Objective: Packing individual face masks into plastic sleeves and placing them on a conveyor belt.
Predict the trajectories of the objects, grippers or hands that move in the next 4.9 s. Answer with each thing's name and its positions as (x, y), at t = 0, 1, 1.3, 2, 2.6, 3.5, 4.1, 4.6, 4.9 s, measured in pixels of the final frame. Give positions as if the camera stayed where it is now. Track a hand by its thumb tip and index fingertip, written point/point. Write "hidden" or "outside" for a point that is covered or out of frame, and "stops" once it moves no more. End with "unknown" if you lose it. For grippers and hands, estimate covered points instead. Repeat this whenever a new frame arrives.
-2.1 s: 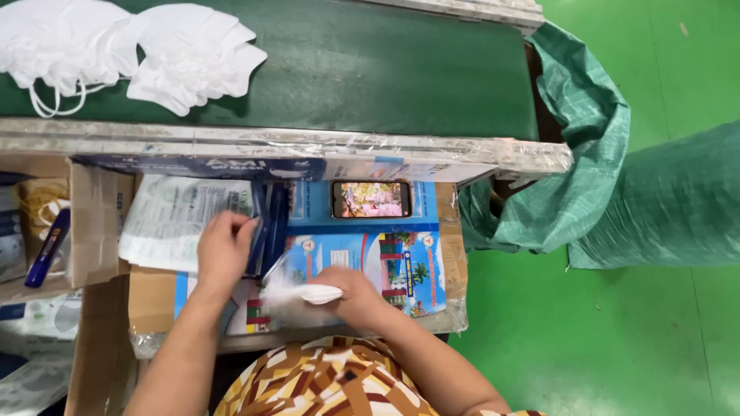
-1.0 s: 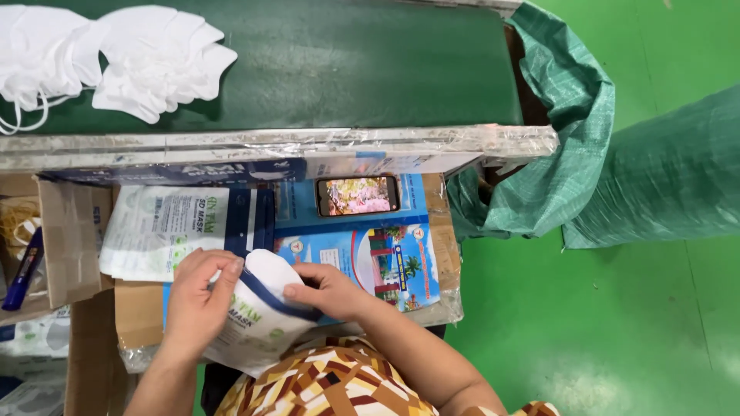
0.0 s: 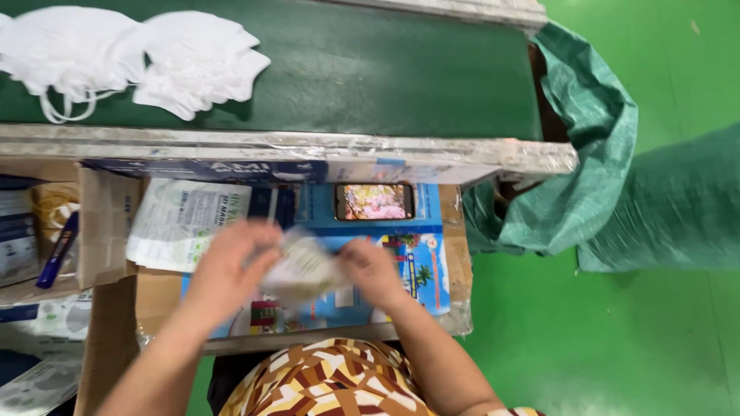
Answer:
white and navy mask pouch: (301, 268) (514, 70) (514, 70) (514, 70) hidden hidden hidden hidden hidden
stack of white masks: (201, 62) (316, 241) (322, 278) (428, 308) (326, 273) (312, 277) hidden hidden hidden
white and navy mask pouch: (197, 222) (197, 222) (197, 222) (197, 222) (197, 228) (286, 307) (297, 295) (295, 307) (481, 60)
left hand: (274, 256)/(272, 237) (313, 258)/(311, 233) (315, 306)/(319, 240) (241, 227)/(246, 211) (240, 225)/(233, 224) (283, 257)/(278, 243) (275, 257)/(275, 257) (291, 285)/(292, 276) (243, 133)/(205, 87)
right hand: (334, 274)/(333, 267) (332, 261)/(343, 230) (325, 296)/(330, 254) (367, 274)/(357, 264) (347, 289)/(332, 270) (311, 298)/(304, 283) (317, 303)/(314, 293) (321, 292)/(318, 282) (406, 228)/(399, 213)

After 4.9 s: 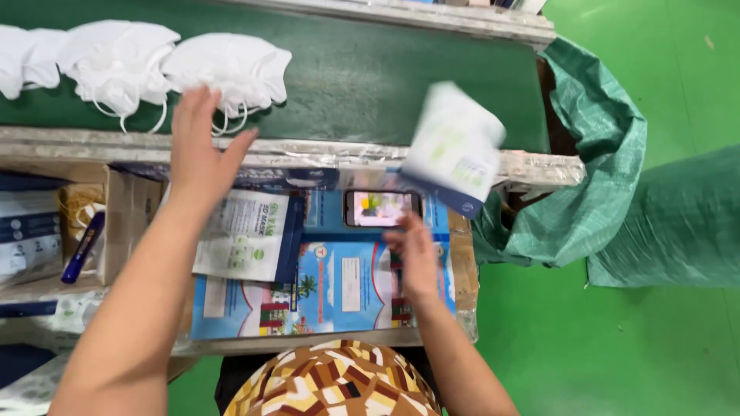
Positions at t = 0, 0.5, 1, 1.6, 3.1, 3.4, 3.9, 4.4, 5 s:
stack of white masks: (229, 69) (242, 71) (336, 264) (338, 275) (333, 258) (323, 275) hidden hidden hidden
white and navy mask pouch: (240, 235) (240, 235) (240, 235) (240, 235) (267, 246) (310, 310) (320, 291) (329, 298) (324, 283)
left hand: (252, 138)/(217, 95) (231, 94)/(224, 70) (299, 288)/(272, 224) (320, 285)/(329, 242) (311, 276)/(306, 276) (294, 265)/(292, 264) (301, 274)/(299, 266) (308, 287)/(307, 278) (288, 268)/(293, 256)
right hand: (411, 230)/(404, 215) (351, 270)/(350, 264) (351, 274)/(355, 253) (334, 291)/(331, 270) (321, 281)/(318, 276) (317, 298)/(315, 285) (321, 295)/(322, 281) (325, 290)/(321, 278) (350, 280)/(351, 276)

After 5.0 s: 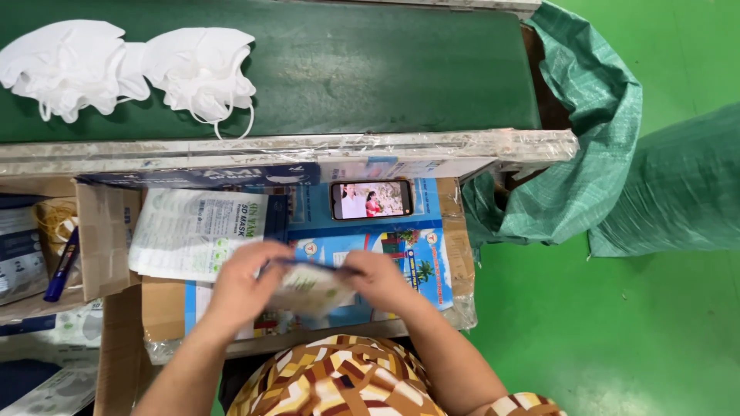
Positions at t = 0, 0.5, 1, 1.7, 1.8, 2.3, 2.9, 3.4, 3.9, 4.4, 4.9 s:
white and navy mask pouch: (310, 289) (509, 76) (509, 76) (509, 76) (509, 76) (509, 76) (509, 76) (509, 76) (509, 76) hidden hidden
stack of white masks: (200, 72) (215, 55) (283, 247) (335, 272) (336, 279) (337, 285) (341, 260) (324, 276) (333, 264) (318, 279) hidden
white and navy mask pouch: (206, 233) (206, 233) (206, 233) (206, 233) (206, 233) (206, 233) (206, 233) (212, 232) (272, 264) (306, 318) (326, 288)
left hand: (282, 267)/(286, 255) (251, 100)/(218, 44) (264, 258)/(271, 241) (316, 292)/(330, 244) (321, 295)/(328, 248) (326, 305)/(334, 267) (279, 252)/(268, 226) (268, 235)/(256, 239) (309, 285)/(298, 286) (288, 266)/(285, 267) (274, 260)/(272, 258)
right hand: (346, 276)/(347, 272) (340, 269)/(341, 261) (369, 253)/(354, 224) (333, 298)/(339, 259) (325, 304)/(333, 253) (333, 293)/(329, 278) (354, 282)/(354, 257) (349, 296)/(331, 274) (324, 269)/(328, 257) (316, 302)/(309, 279) (317, 305)/(313, 293)

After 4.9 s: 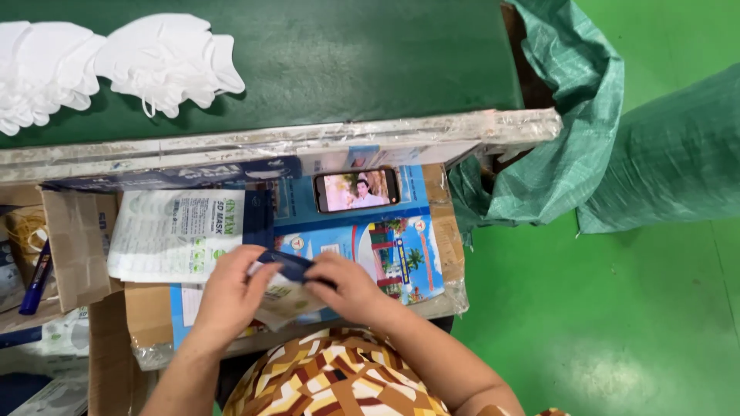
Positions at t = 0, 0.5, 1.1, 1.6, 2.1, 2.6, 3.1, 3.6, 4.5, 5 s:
white and navy mask pouch: (284, 291) (284, 306) (462, 109) stops
stack of white masks: (169, 62) (169, 62) (169, 62) (189, 56) (316, 260) (324, 272) (324, 292) (413, 300) (284, 281) (313, 278)
white and navy mask pouch: (185, 235) (185, 235) (185, 235) (185, 235) (185, 235) (185, 235) (185, 235) (185, 235) (241, 242) (282, 300)
left hand: (258, 258)/(256, 257) (278, 285)/(282, 276) (221, 92)/(167, 47) (177, 84)/(173, 52) (296, 287)/(275, 230) (305, 275)/(318, 249) (298, 278)/(307, 236) (259, 248)/(252, 228) (278, 269)/(271, 262) (284, 267)/(279, 255)
right hand: (306, 301)/(302, 289) (313, 289)/(312, 286) (346, 252)/(352, 225) (334, 268)/(332, 259) (336, 267)/(337, 244) (320, 297)/(332, 241) (330, 300)/(321, 265) (359, 271)/(353, 268) (304, 289)/(305, 255) (309, 294)/(303, 281)

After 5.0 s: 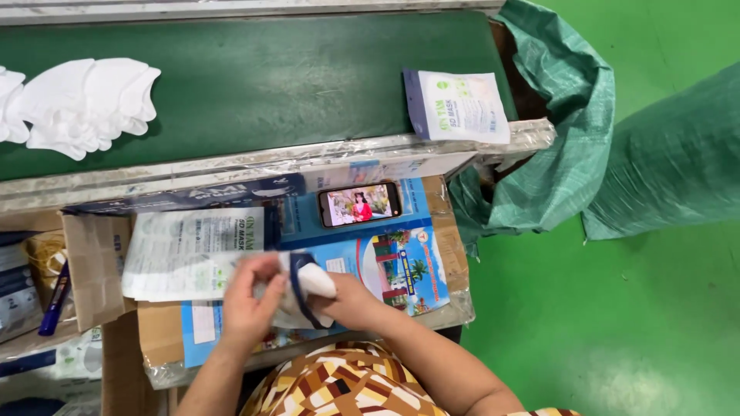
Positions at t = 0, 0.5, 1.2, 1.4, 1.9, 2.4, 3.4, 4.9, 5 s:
white and navy mask pouch: (283, 295) (297, 326) (301, 310) (307, 313) (303, 303) (479, 92) (430, 56) stops
stack of white masks: (88, 106) (88, 106) (88, 106) (88, 106) (88, 106) (88, 106) (88, 106) (307, 270) (306, 267)
left hand: (287, 274)/(282, 263) (297, 279)/(295, 281) (296, 298)/(294, 284) (300, 302)/(299, 290) (282, 292)/(283, 283) (281, 307)/(279, 283) (207, 150)/(168, 114) (301, 301)/(311, 250) (301, 288)/(312, 246)
right hand: (312, 301)/(305, 288) (316, 318)/(298, 308) (313, 309)/(310, 269) (312, 299)/(311, 293) (326, 297)/(335, 293) (511, 114)/(507, 108) (332, 284)/(329, 273) (324, 299)/(320, 257) (320, 307)/(317, 264)

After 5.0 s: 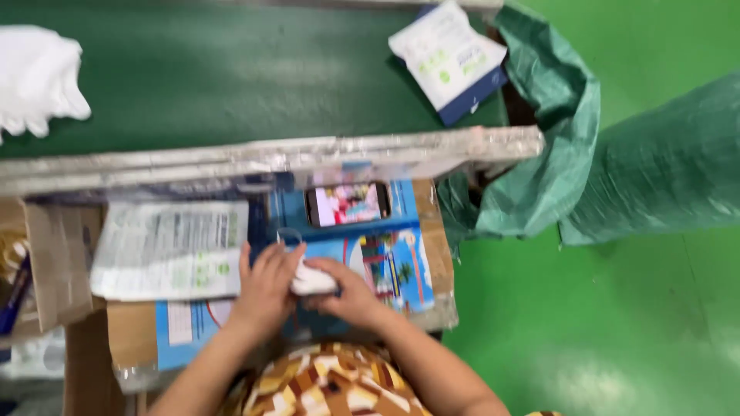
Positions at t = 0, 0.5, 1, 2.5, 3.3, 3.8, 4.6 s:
stack of white masks: (312, 277) (420, 317) (316, 277) hidden hidden hidden hidden
white and navy mask pouch: (176, 250) (176, 250) (176, 244) (273, 298) (274, 315) (433, 118) (433, 118)
stack of white masks: (37, 79) (37, 79) (37, 79) (37, 79) (37, 79) (37, 79) (258, 233)
left hand: (293, 290)/(306, 247) (264, 254)/(253, 233) (248, 241)/(240, 245) (249, 261)/(244, 265) (269, 298)/(267, 286) (208, 154)/(158, 107) (232, 244)/(235, 226)
right hand: (312, 310)/(310, 266) (358, 284)/(348, 280) (336, 299)/(319, 281) (300, 322)/(289, 285) (301, 298)/(309, 292) (367, 236)/(365, 218) (344, 256)/(336, 218)

